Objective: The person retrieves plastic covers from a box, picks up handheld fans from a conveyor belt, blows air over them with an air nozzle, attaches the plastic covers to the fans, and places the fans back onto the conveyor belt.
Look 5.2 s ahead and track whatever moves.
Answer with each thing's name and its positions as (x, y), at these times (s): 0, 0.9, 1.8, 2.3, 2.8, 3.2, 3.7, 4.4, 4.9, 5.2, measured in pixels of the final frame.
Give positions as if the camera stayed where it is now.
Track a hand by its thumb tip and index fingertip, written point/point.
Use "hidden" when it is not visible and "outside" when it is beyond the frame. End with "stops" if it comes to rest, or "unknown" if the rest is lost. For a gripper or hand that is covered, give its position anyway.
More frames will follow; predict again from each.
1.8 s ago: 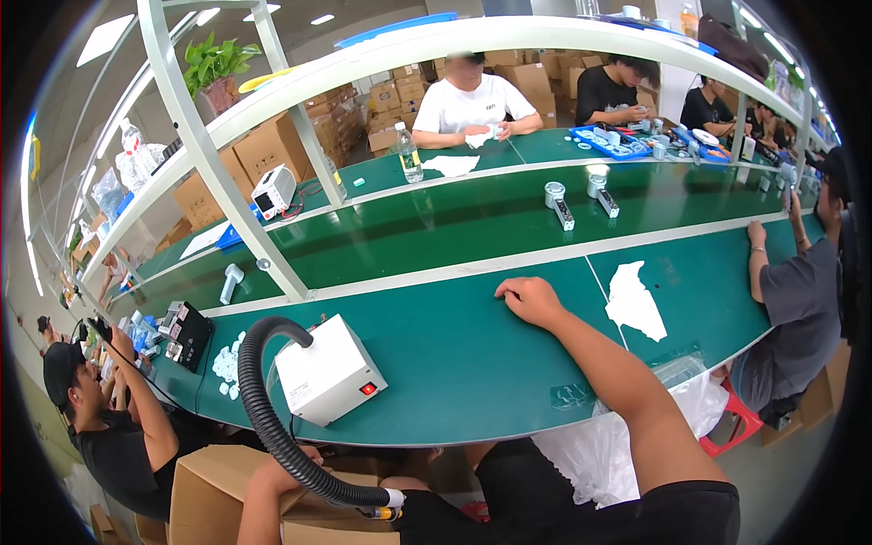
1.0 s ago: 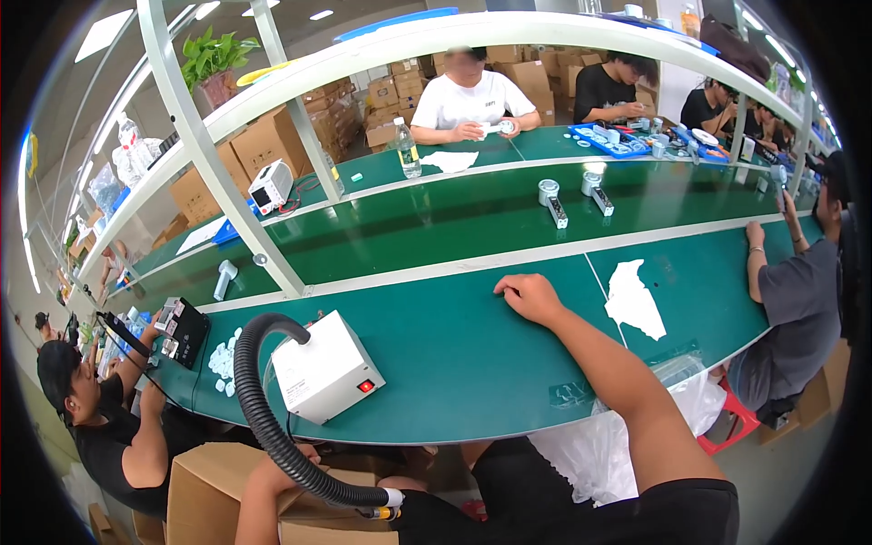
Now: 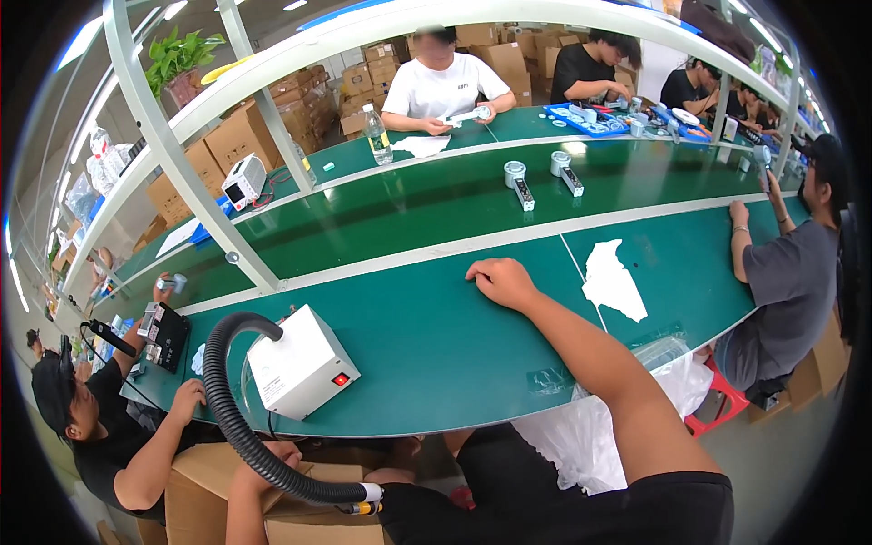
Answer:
light blue handheld fan: (519, 185) (519, 185) (519, 185) (519, 185) (519, 185) (519, 185) (519, 185) (452, 187) (488, 193) (511, 423)
left hand: (296, 457)/(295, 458) outside/(259, 530) outside outside outside outside outside (437, 486)/(421, 475) (431, 477)/(412, 465) (436, 486)/(419, 471)
right hand: (480, 275)/(473, 277) (468, 387)/(456, 393) (501, 541)/outside (594, 481)/(599, 476) (600, 471)/(595, 469) (582, 499)/(575, 501) (534, 510)/(524, 510) (435, 199)/(451, 201) (476, 226)/(468, 221) (491, 444)/(492, 428)

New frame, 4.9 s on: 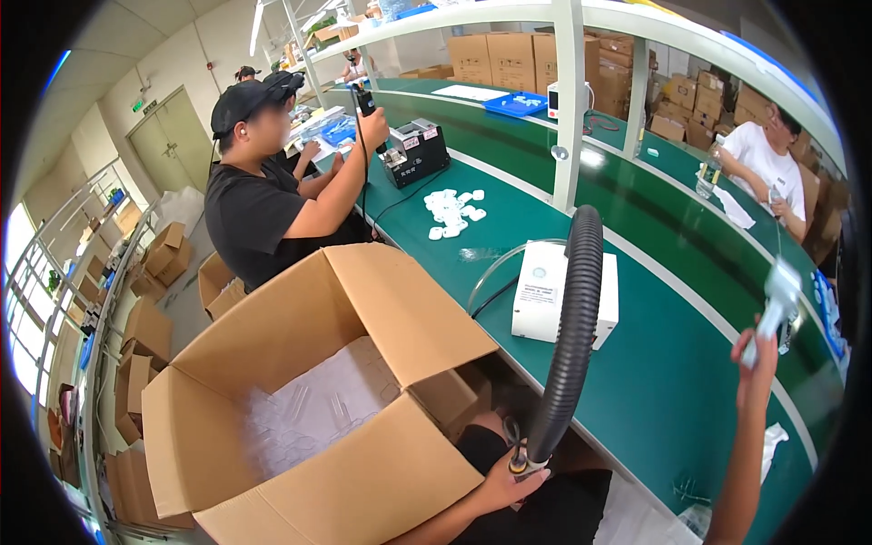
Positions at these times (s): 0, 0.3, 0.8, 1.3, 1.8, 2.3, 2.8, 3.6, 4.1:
light blue handheld fan: (773, 311) (645, 500) (525, 451) (537, 447) (607, 486) (589, 507) (563, 518) (553, 541) (537, 544)
clear plastic cover: hidden hidden (485, 505) (480, 518) (523, 528) (544, 528) (545, 536) (557, 535) (543, 540)
left hand: (545, 474)/(545, 451) (539, 482)/(543, 460) (503, 508)/(506, 490) (498, 528)/(495, 496) (537, 535)/(554, 495) (533, 534)/(561, 502) (540, 534)/(557, 475) (483, 497)/(524, 502) (499, 511)/(519, 509)
right hand: (758, 330)/(752, 317) (626, 497)/(633, 485) (504, 466)/(513, 448) (508, 461)/(518, 439) (586, 490)/(577, 473) (561, 532)/(551, 488) outside/(542, 522) outside/(590, 539) outside/(575, 540)

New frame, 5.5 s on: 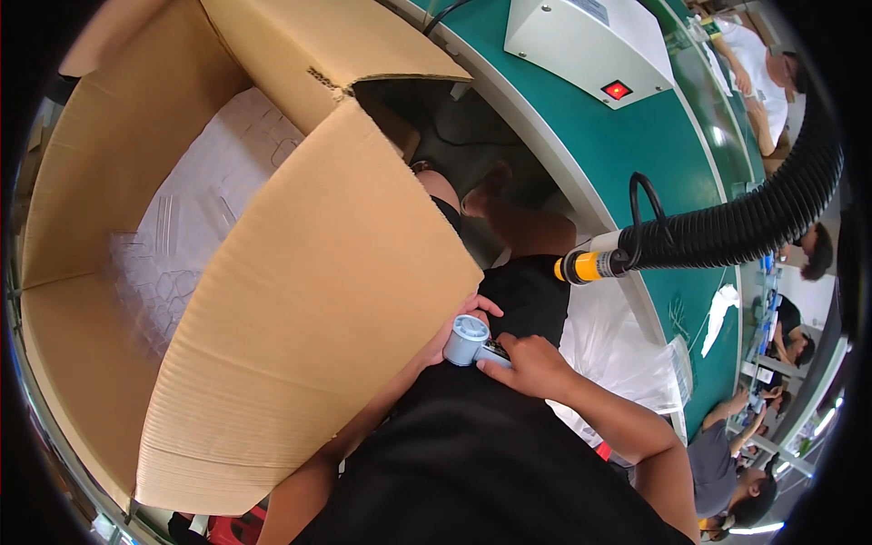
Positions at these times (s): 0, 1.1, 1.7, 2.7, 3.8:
light blue handheld fan: (477, 347) (479, 346) (481, 350) (465, 350) (646, 347)
left hand: (471, 287)/(494, 313) (468, 290)/(494, 309) (479, 305)/(497, 311) (458, 292)/(483, 308) (475, 288)/(520, 305)
right hand: (483, 364)/(506, 353) (487, 367)/(509, 349) (485, 370)/(507, 355) (476, 365)/(499, 350) (632, 336)/(650, 313)

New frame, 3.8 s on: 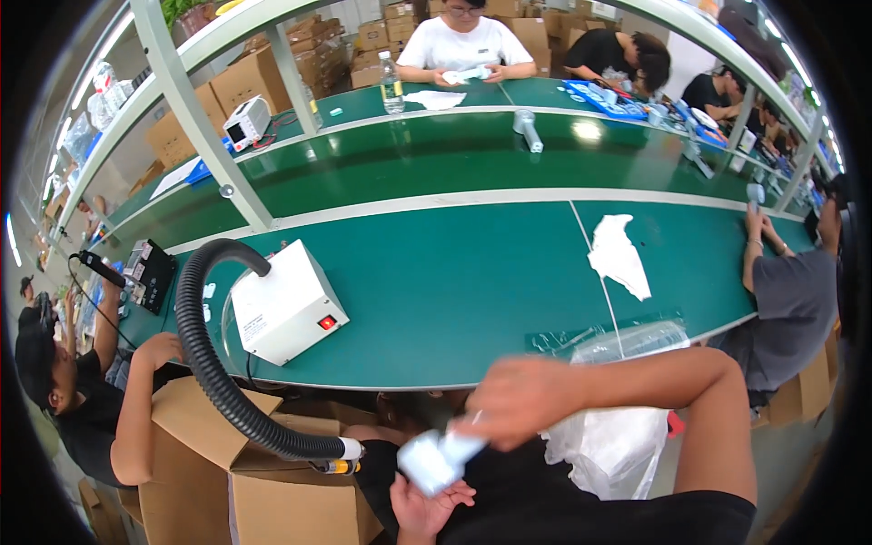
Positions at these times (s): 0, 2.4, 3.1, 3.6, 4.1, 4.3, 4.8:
light blue handheld fan: (447, 454) (436, 176) stops
light blue handheld fan: (527, 131) (380, 447) (400, 420) (446, 420) (428, 404) (442, 411) (443, 439)
clear plastic cover: hidden hidden (413, 494) (406, 467) (449, 467) (455, 465) (451, 458)
right hand: (491, 425)/(460, 417) (399, 461)/(399, 440) (416, 439)/(421, 415) (457, 432)/(453, 416) (476, 391)/(448, 394) (489, 395)/(463, 395) (500, 421)/(473, 422)

